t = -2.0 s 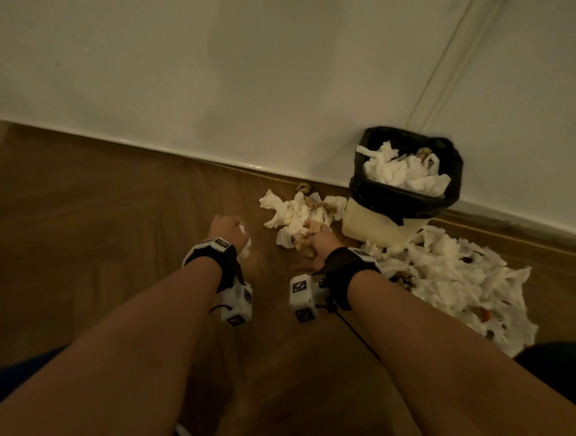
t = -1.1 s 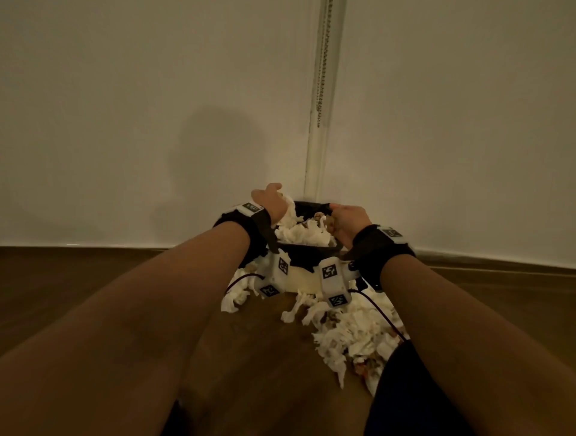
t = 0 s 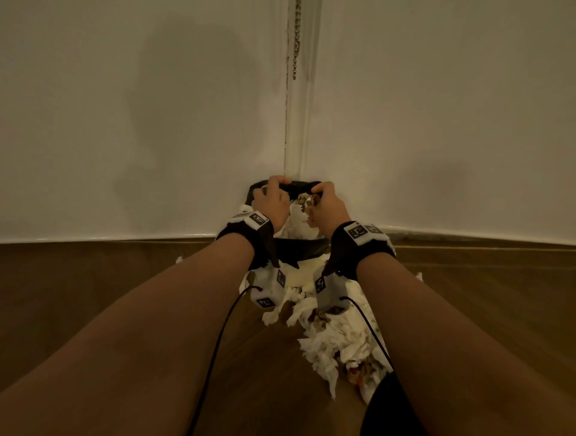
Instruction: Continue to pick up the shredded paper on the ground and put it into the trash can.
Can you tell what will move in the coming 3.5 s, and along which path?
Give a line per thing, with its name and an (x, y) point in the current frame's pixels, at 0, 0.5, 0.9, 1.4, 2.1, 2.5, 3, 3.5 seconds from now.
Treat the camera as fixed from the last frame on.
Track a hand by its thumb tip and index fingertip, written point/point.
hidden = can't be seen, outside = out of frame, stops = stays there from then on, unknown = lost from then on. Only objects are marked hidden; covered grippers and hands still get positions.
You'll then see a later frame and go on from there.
bunch of white tissue: (206, 278) (206, 278) (206, 278) (206, 278) (206, 278) (206, 278) (206, 278) (156, 287)
left hand: (280, 191)/(283, 182) (281, 215)/(272, 205) (278, 224)/(278, 222) (283, 234)/(278, 222) (209, 230)/(217, 228) (197, 299)/(202, 290) (214, 302)/(204, 286) (174, 296)/(183, 294)
right hand: (310, 207)/(311, 194) (311, 222)/(312, 211) (293, 223)/(296, 217) (286, 228)/(289, 214) (241, 209)/(246, 216) (236, 278)/(239, 279) (243, 286)/(242, 296) (250, 284)/(247, 286)

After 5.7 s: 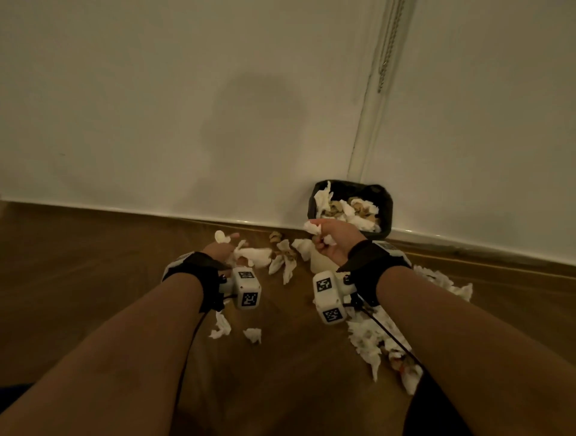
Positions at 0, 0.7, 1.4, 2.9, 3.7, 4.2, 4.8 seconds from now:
bunch of white tissue: (225, 240) (331, 162) (344, 202) hidden hidden hidden hidden
wad of white tissue: (317, 231) (399, 207) (377, 208) hidden hidden hidden hidden
ragged white tissue scrap: (220, 326) (220, 326) (220, 326) hidden hidden (224, 307) hidden
left hand: (237, 243)/(242, 240) (329, 176)/(343, 175) (337, 201)/(345, 192) (335, 227)/(329, 231) (253, 278)/(258, 270) (230, 335)/(237, 315) (232, 327)/(230, 321)
right hand: (317, 232)/(306, 226) (402, 198)/(395, 188) (374, 212)/(379, 201) (339, 241)/(339, 233) (274, 281)/(273, 275) (252, 338)/(248, 331) (244, 328)/(246, 319)

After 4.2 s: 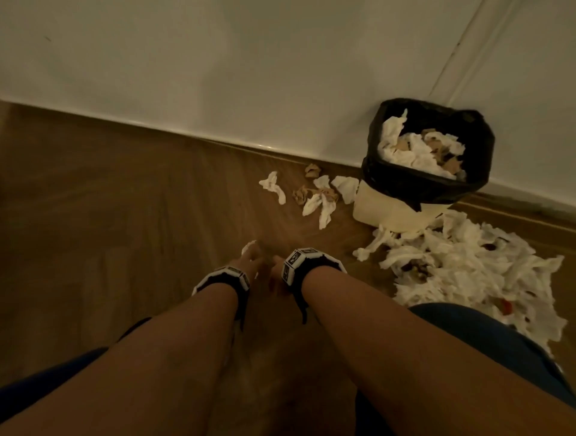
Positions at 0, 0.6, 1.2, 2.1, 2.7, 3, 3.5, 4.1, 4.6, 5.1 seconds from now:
ragged white tissue scrap: (249, 247) hidden hidden (470, 135) hidden hidden hidden hidden hidden hidden
small white tissue scrap: hidden hidden hidden (491, 140) (448, 135) hidden hidden hidden hidden hidden
twisted white tissue strip: (273, 186) (273, 186) (273, 186) (273, 186) (273, 186) (273, 186) (273, 186) (291, 201) (300, 202) (342, 149)
long white tissue pieces: (321, 201) (321, 201) (321, 201) (321, 201) (321, 201) (321, 201) (321, 201) (331, 195) (351, 200) (426, 167)
twisted brown paper: (303, 194) (303, 194) (303, 194) (303, 194) (303, 194) (303, 194) (303, 194) (303, 194) (333, 213) (359, 250)
left hand: (254, 277)/(263, 256) (257, 269)/(255, 261) (323, 167)/(332, 169) (447, 136)/(442, 136) (419, 117)/(433, 113) (326, 120)/(335, 119) (285, 194)/(283, 178) (291, 201)/(285, 192) (298, 198)/(293, 191) (331, 153)/(334, 143)
right hand: (280, 286)/(275, 276) (272, 275)/(274, 263) (364, 146)/(359, 143) (497, 153)/(496, 148) (466, 127)/(467, 123) (391, 124)/(380, 125) (329, 224)/(329, 207) (320, 213)/(317, 210) (334, 204)/(341, 202) (436, 172)/(412, 165)

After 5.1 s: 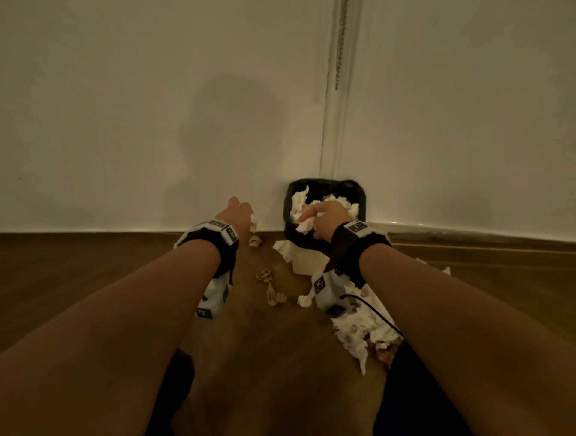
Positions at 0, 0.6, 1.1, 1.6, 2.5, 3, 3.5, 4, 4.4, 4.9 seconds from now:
twisted white tissue strip: (253, 221) (303, 184) hidden hidden hidden hidden hidden hidden hidden hidden
long white tissue pieces: (307, 223) (349, 196) (329, 202) hidden hidden hidden hidden hidden hidden hidden
twisted brown paper: (271, 289) (271, 289) (271, 289) (271, 289) (271, 289) (253, 280) (261, 257) (272, 225) (306, 188) (319, 193)
left hand: (243, 225)/(245, 218) (295, 189)/(292, 184) (295, 185)/(292, 178) (298, 207)/(299, 204) (230, 262)/(235, 260) (256, 288)/(266, 274) (249, 282)/(251, 276) (266, 226)/(259, 220) (285, 184)/(278, 184) (299, 188)/(292, 185)
right hand: (315, 225)/(298, 223) (348, 193)/(340, 190) (334, 207)/(333, 193) (326, 217)/(327, 212) (255, 282)/(259, 273) (260, 305)/(254, 297) (263, 291)/(261, 282) (281, 226)/(282, 228) (329, 189)/(329, 189) (346, 194)/(349, 196)

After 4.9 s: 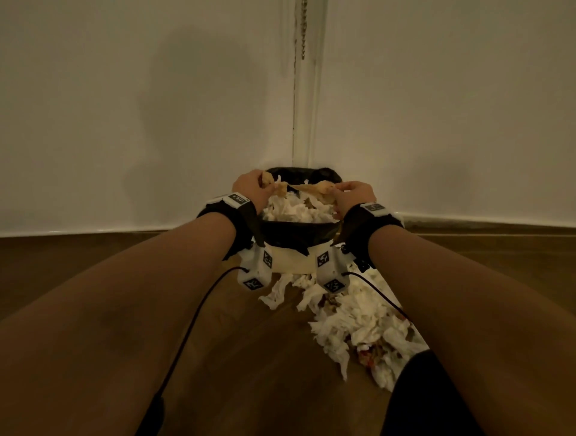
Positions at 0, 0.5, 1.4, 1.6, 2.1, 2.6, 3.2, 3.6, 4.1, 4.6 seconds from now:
twisted brown paper: (299, 187) (293, 195) (285, 207) stops
brown paper ball: (214, 239) (214, 239) (214, 239) (214, 239) hidden hidden hidden (281, 180) hidden hidden
flat white tissue piece: (250, 245) (250, 245) (250, 245) (250, 245) (263, 237) (274, 225) (295, 205) (316, 183) (327, 201) hidden
left hand: (276, 181)/(267, 177) (290, 214)/(288, 213) (194, 237)/(202, 236) (203, 245)/(208, 241) (230, 251)/(240, 230) (226, 255)/(229, 247) (226, 211)/(233, 205) (270, 176)/(284, 177) (289, 185)/(295, 181) (291, 215)/(297, 207)
right hand: (329, 186)/(332, 188) (310, 219)/(310, 220) (221, 256)/(224, 251) (228, 265)/(230, 261) (236, 249)/(245, 233) (242, 259)/(247, 256) (242, 205)/(245, 206) (322, 185)/(308, 186) (333, 201)/(325, 194) (297, 214)/(301, 218)

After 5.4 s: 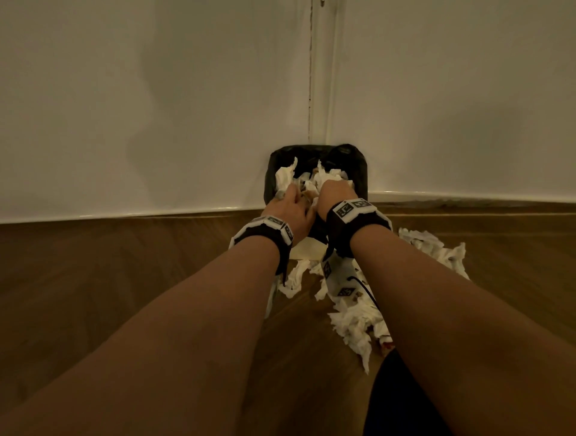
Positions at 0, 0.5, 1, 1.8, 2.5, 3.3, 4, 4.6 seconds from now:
reddish-brown paper scrap: hidden hidden hidden outside outside outside outside (428, 285)
dark brown paper scrap: hidden hidden hidden outside outside (504, 426) (509, 433) (479, 300)
left hand: (312, 207)/(305, 202) (309, 226)/(308, 193) (298, 213)/(302, 194) (424, 250)/(416, 228) (469, 305)/(461, 289) (464, 423)/(464, 418) (454, 426)/(447, 413) (399, 252)/(389, 240)
right hand: (319, 194)/(323, 181) (316, 223)/(317, 184) (342, 212)/(329, 200) (489, 237)/(492, 227) outside (495, 420)/outside (499, 435)/outside (449, 287)/(464, 287)

